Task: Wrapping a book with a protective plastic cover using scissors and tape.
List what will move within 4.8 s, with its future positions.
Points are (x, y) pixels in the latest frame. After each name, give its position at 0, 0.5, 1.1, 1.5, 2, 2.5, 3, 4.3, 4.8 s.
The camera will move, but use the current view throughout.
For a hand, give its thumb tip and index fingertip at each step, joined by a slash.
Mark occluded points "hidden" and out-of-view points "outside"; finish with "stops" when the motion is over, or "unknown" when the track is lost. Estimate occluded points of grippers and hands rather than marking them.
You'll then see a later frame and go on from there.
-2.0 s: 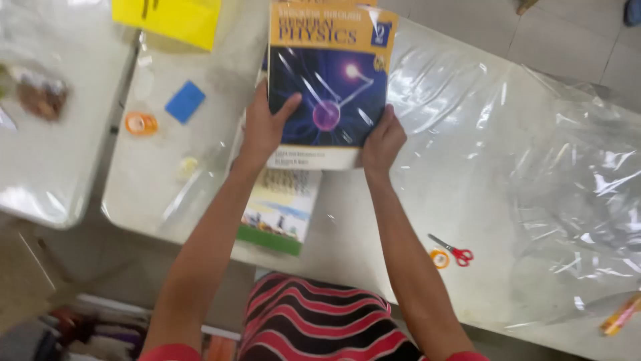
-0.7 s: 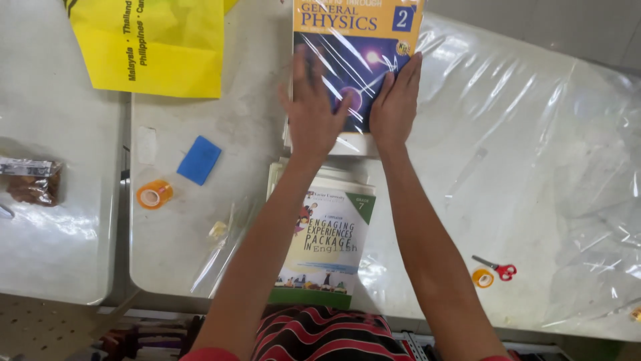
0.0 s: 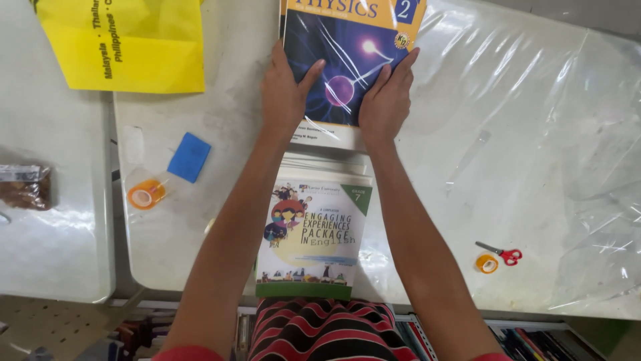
General Physics 2 textbook: (348, 60) (354, 95) stops
green and white English workbook: (314, 237) (314, 237) (325, 245) (401, 272) (418, 261) (415, 262) (426, 266) stops
large clear plastic sheet: (556, 155) (556, 155) (556, 155) (556, 155) (556, 155) (556, 155) (556, 155) (560, 177) (413, 160)
red-handled scissors: (502, 254) (502, 254) (502, 254) (502, 254) (502, 254) (503, 255) (511, 265) (520, 273) (520, 273)
small orange tape roll: (487, 264) (487, 264) (487, 264) (487, 264) (487, 264) (497, 270) (507, 277) (513, 282) (513, 282)
left hand: (323, 64)/(280, 42) (289, 182)/(255, 153) (300, 280)/(279, 261) (378, 295)/(373, 274) (393, 278)/(386, 257) (390, 299)/(388, 268) (426, 285)/(433, 260) (624, 352)/(626, 335) outside
right hand: (387, 67)/(417, 49) (364, 197)/(378, 181) (356, 264)/(361, 252) (427, 295)/(429, 285) (448, 290)/(456, 272) (483, 279)/(504, 262) (524, 280)/(554, 276) outside (614, 271)/(626, 267)

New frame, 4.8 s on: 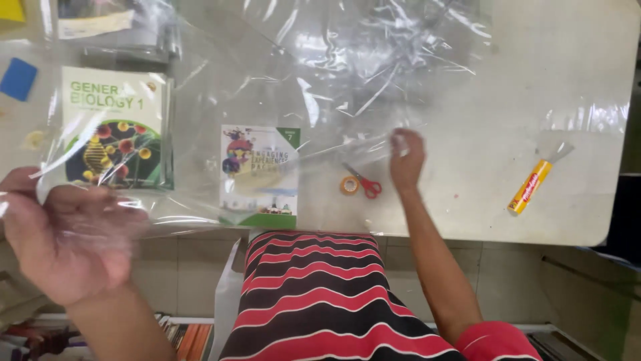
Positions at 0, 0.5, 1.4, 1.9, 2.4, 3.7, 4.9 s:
large clear plastic sheet: (270, 100) (391, 89) (349, 111) (359, 91) (400, 55) (379, 121) (357, 128)
left hand: (14, 208)/(51, 189) (172, 170)/(166, 161) (171, 142)/(175, 144) (205, 123)/(209, 130) outside/(167, 8) (183, 123)/(190, 129) (278, 191)/(275, 157)
right hand: (398, 138)/(404, 130) (584, 133)/(561, 116) (405, 231)/(407, 232) (411, 202)/(429, 201) unknown

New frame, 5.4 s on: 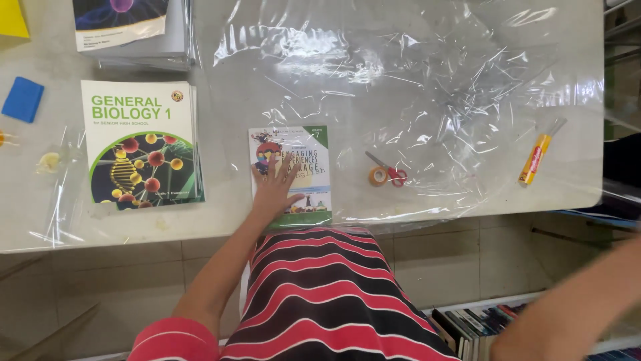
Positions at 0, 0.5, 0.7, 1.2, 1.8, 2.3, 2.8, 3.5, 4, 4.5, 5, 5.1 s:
green and white English workbook: (290, 176) (290, 176) (290, 176) (290, 176) (290, 176) (290, 176) (286, 180) (287, 190) (412, 338) (363, 236) (336, 177) (336, 182)
large clear plastic sheet: (411, 110) (411, 110) (393, 106) (393, 109) (406, 110) (380, 99) (379, 117) (386, 155) (375, 158) (360, 146) (354, 122) (357, 128)
red-handled scissors: (389, 170) (389, 170) (389, 170) (389, 170) (391, 171) (413, 189) stops
left hand: (304, 195)/(298, 163) (249, 227)/(216, 221) (256, 233)/(252, 229) (227, 198)/(227, 196) (235, 203)/(233, 202) (238, 219)/(237, 213) (244, 219)/(247, 219) (229, 222)/(236, 216) (230, 225)/(234, 222) (228, 232)/(229, 227) (220, 224)/(224, 224) (220, 224)/(222, 223)

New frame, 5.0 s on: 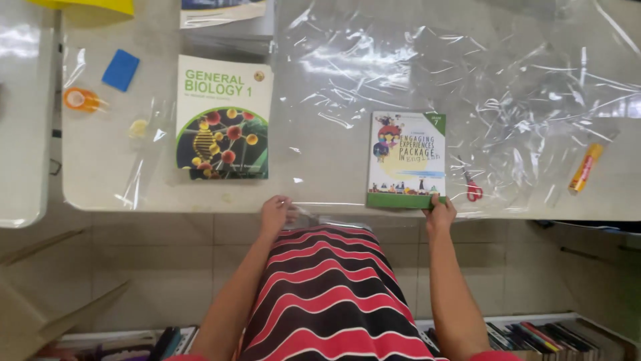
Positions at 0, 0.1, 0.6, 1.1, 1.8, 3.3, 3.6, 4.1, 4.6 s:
green and white English workbook: (407, 160) (406, 166) (403, 160) (380, 160) (406, 164) (366, 167) (367, 165) (372, 163) (374, 150)
large clear plastic sheet: (446, 100) (449, 105) (447, 106) (445, 102) (445, 102) (434, 98) (438, 94) (422, 83) (412, 100)
left hand: (289, 203)/(291, 204) (289, 202)/(290, 202) (285, 199)/(287, 200) (290, 191)/(269, 179) (283, 198)/(275, 180) (300, 182)/(299, 186) (298, 182)/(297, 186) (295, 187)/(295, 188) (289, 181)/(291, 181)
right hand: (434, 195)/(433, 193) (436, 197)/(438, 194) (417, 189)/(420, 184) (311, 197)/(312, 194) (421, 182)/(443, 173) (304, 194)/(308, 190) (328, 190)/(333, 160) (322, 181)/(336, 151) (322, 166)/(339, 138)

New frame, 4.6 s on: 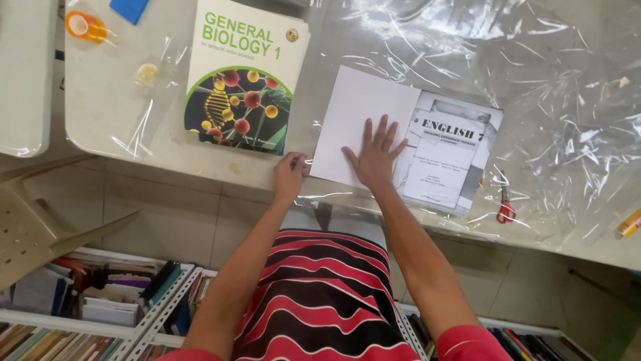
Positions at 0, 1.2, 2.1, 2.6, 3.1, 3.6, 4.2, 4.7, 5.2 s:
green and white English workbook: (407, 140) (402, 146) (401, 144) (404, 148) (405, 147) (410, 145) (412, 147) (413, 148) (419, 146)
large clear plastic sheet: (476, 110) (489, 113) (491, 115) (514, 128) (515, 126) (525, 122) (544, 113) (572, 100) (577, 98)
left hand: (304, 159)/(306, 159) (310, 169)/(305, 157) (311, 178)/(306, 187) (326, 189)/(321, 184) (314, 191)/(331, 177) (324, 189)/(341, 148) (321, 179)/(343, 150) (336, 131)/(343, 105) (341, 86)/(357, 75)
right hand: (343, 150)/(371, 122) (363, 173)/(389, 142) (363, 176)/(386, 147) (367, 177)/(381, 155) (368, 179)/(379, 156) (351, 185)/(363, 163) (328, 194)/(339, 169) (329, 194)/(339, 172) (339, 192)/(346, 171)

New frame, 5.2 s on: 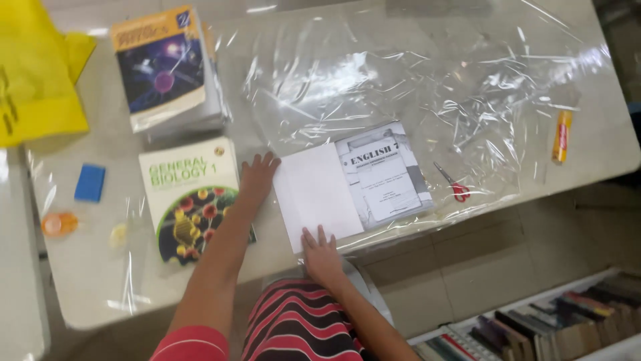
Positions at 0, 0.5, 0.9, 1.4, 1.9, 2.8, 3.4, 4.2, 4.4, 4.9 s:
green and white English workbook: (351, 186) (346, 192) (344, 192) (344, 188) (351, 188) (343, 192) (348, 187) (347, 190) (355, 189) (384, 193)
large clear plastic sheet: (416, 105) (371, 137) (365, 146) (360, 144) (359, 149) (354, 141) (355, 143) (355, 138) (365, 138) (409, 122)
left hand: (268, 172)/(276, 158) (267, 165)/(267, 163) (270, 167)/(268, 165) (289, 192)/(289, 173) (317, 198)/(303, 172) (311, 201)/(297, 175) (306, 206)/(302, 171) (263, 177)/(276, 174) (283, 164)/(290, 165) (319, 156)/(317, 158)
right hand: (307, 255)/(305, 235) (297, 259)/(304, 244) (296, 264)/(303, 246) (297, 264)/(304, 243) (313, 278)/(311, 255) (290, 273)/(304, 264) (304, 257)/(308, 250) (330, 253)/(326, 252) (346, 250)/(343, 252) (403, 259)/(398, 260)

